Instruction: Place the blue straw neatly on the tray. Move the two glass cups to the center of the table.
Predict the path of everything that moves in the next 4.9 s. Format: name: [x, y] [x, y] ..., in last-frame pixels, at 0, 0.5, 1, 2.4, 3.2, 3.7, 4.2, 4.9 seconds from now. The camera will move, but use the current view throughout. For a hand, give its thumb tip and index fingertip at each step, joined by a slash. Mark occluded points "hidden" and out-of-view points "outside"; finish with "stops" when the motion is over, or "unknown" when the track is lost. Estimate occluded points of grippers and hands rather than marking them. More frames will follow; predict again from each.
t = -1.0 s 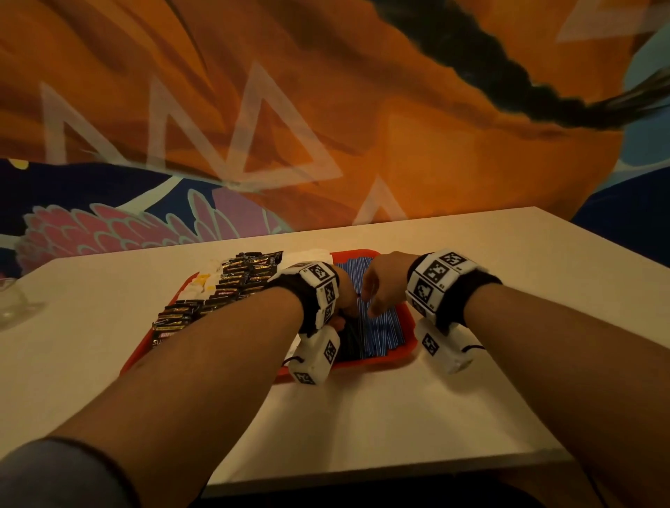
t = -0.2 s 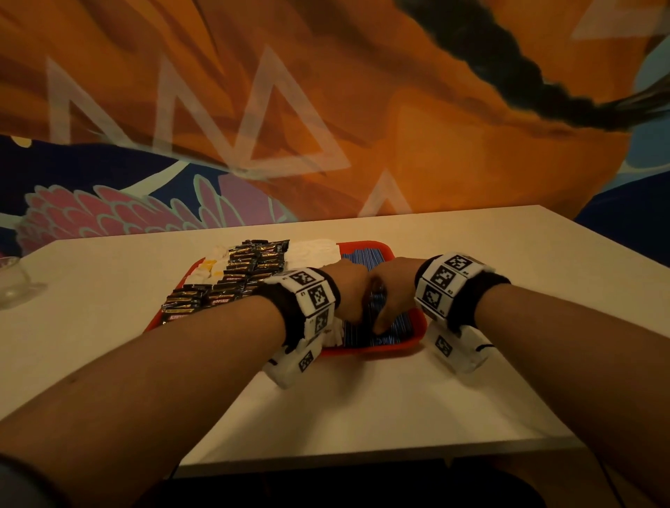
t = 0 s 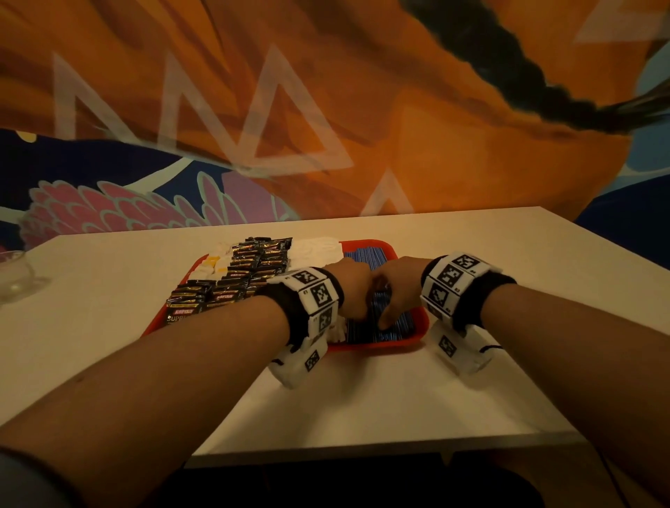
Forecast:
red tray of packets: [291, 288] [291, 288] [297, 297] [263, 253] [266, 250] [262, 242] stops
bunch of blue straws: [377, 306] [318, 242] stops
left hand: [365, 308]/[360, 301] [223, 263]/[208, 254] [227, 351]/[203, 306] [186, 283]/[153, 250] [178, 263]/[148, 244] outside outside outside
right hand: [377, 327]/[367, 295] [381, 270]/[410, 265] [362, 340]/[396, 282] [306, 280]/[336, 241] [288, 253]/[316, 227] [104, 246]/[112, 245] [28, 275]/[30, 265] [36, 286]/[32, 261]

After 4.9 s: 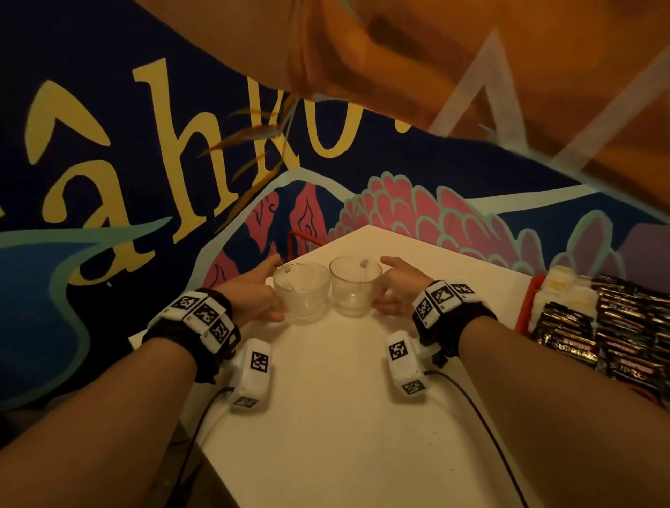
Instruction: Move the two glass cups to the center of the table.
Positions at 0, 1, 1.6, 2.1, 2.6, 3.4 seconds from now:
rounded glass cup: [301, 290] [300, 289] [494, 274] outside outside outside
clear glass cup: [355, 284] [367, 289] [604, 295] outside hidden outside
left hand: [283, 315]/[282, 257] [307, 304]/[308, 316] [510, 303]/[504, 306] outside outside outside
right hand: [380, 297]/[376, 262] [374, 297]/[368, 313] [594, 318]/[585, 324] outside outside outside

